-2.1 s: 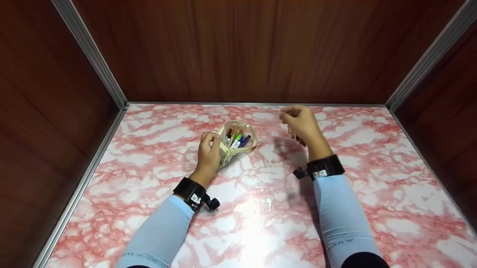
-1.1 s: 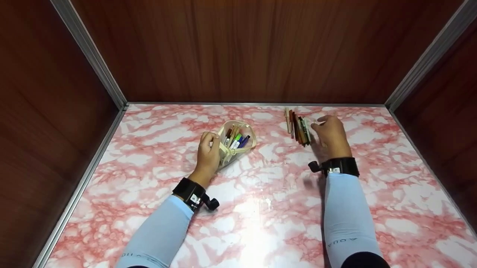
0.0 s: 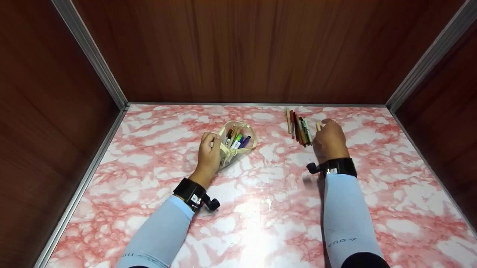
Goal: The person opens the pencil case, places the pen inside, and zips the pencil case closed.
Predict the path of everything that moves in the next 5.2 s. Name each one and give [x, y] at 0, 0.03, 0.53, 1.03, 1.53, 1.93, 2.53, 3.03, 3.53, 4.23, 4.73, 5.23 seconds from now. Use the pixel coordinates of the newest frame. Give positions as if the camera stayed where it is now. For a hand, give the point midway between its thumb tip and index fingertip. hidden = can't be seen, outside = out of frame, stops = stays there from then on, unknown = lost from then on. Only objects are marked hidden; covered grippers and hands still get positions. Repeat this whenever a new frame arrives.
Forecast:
cream pen: [319, 127] [319, 127] [314, 118] [276, 115] [248, 130] [236, 139] hidden hidden hidden hidden hidden hidden
pale green pen: [308, 130] [308, 130] [308, 130] [308, 130] [308, 130] [308, 130] [308, 130] [308, 128] [308, 125] [312, 122] [316, 124] [305, 117]
right hand: [324, 125] [325, 124] [323, 104] [287, 103] [258, 118] [244, 131] [270, 121] [306, 117] [314, 124] [312, 127] [319, 126] [313, 104]

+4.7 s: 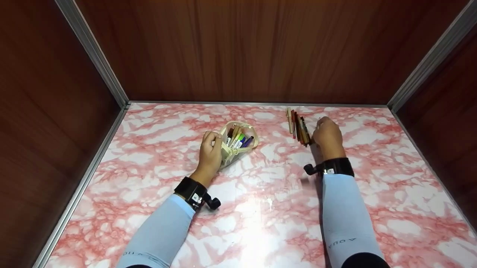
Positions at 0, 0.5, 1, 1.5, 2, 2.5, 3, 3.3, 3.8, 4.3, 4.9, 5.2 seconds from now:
pale green pen: [317, 124] [307, 117] [271, 119] [247, 131] [237, 138] hidden hidden hidden hidden hidden hidden hidden
light brown pen: [304, 132] [304, 132] [304, 132] [304, 132] [304, 132] [304, 132] [304, 132] [304, 132] [304, 132] [310, 130] [313, 117] [304, 113]
right hand: [320, 126] [314, 104] [282, 107] [258, 120] [248, 128] [271, 121] [306, 115] [309, 121] [306, 124] [311, 131] [318, 110] [308, 105]

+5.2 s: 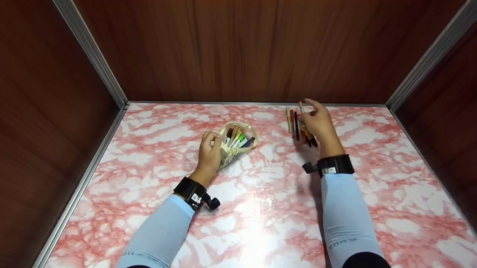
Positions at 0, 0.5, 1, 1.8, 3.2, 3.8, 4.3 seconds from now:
light brown pen: [303, 113] [293, 120] [270, 117] [237, 138] stops
black pen: [314, 140] [314, 140] [314, 140] [314, 140] [309, 129] [310, 131] [311, 127]
right hand: [307, 104] [297, 106] [282, 103] [248, 127] [311, 125] [312, 127] [318, 113]

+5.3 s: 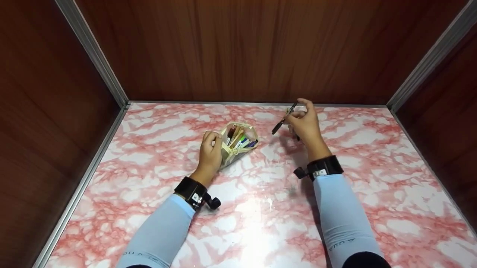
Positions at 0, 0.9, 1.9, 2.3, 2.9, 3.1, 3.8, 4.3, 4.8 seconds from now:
black pen: [285, 118] [245, 135] [240, 139] hidden hidden hidden hidden hidden hidden
yellow and black pen: [307, 130] [307, 130] [307, 130] [307, 129] [306, 127] [307, 127] [311, 125] [302, 119] [269, 122]
right hand: [295, 106] [254, 126] [278, 120] [301, 115] [306, 123] [308, 124] [313, 116] [311, 105] [279, 108]

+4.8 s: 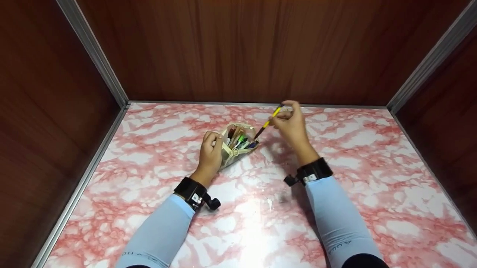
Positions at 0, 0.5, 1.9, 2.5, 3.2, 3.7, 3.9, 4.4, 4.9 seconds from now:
yellow and black pen: [268, 122] [245, 135] [237, 140] stops
clear red pen: [305, 130] [305, 130] [305, 130] [305, 130] [309, 130] [308, 137] [309, 138] [299, 121] [266, 123]
right hand: [279, 109] [257, 124] [289, 117] [309, 121] [310, 126] [311, 135] [312, 133] [304, 107] [276, 113]

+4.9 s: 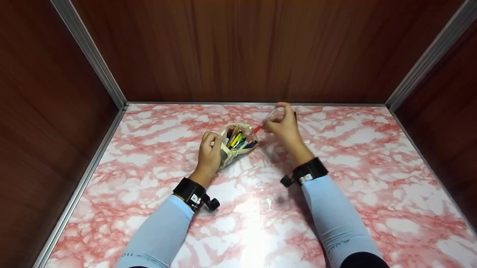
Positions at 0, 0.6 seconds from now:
clear red pen: [262, 124] [239, 139]
right hand: [274, 112] [251, 127]

